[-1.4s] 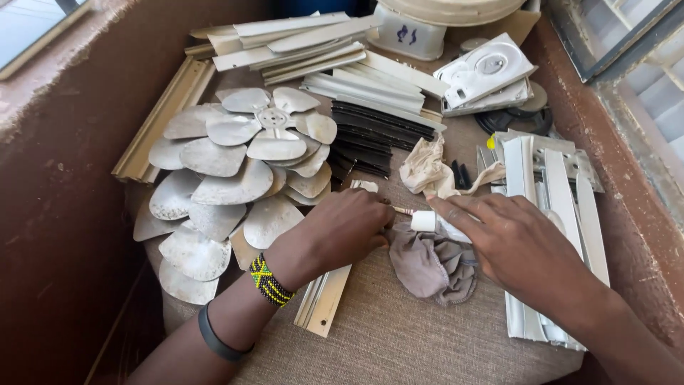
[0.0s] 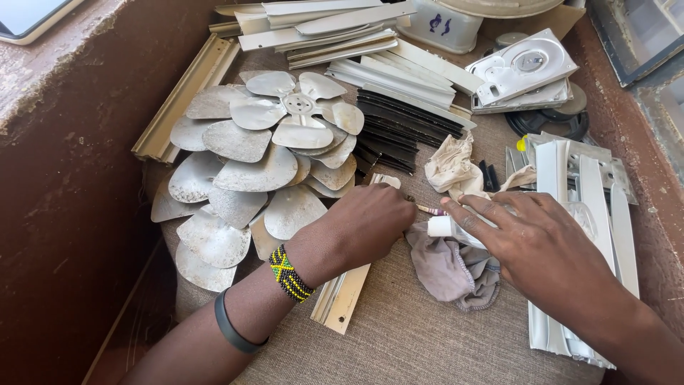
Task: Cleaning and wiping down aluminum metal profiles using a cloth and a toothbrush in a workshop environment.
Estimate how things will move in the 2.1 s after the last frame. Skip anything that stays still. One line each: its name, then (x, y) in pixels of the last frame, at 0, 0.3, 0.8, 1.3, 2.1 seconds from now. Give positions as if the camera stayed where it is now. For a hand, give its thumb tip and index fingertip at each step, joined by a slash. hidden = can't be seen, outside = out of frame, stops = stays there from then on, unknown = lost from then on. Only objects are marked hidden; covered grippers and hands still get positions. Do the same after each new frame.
white-capped plastic bottle with label: (474, 236) (473, 236) (477, 236) (495, 240) (515, 107)
left hand: (384, 217)/(390, 225) (384, 217)/(390, 225) (383, 217)/(390, 227) (386, 217)/(388, 229) (397, 239)/(393, 230)
right hand: (519, 246)/(445, 203) (513, 244)/(443, 202) (510, 250)/(447, 201) (527, 250)/(465, 209) (501, 104)/(521, 80)

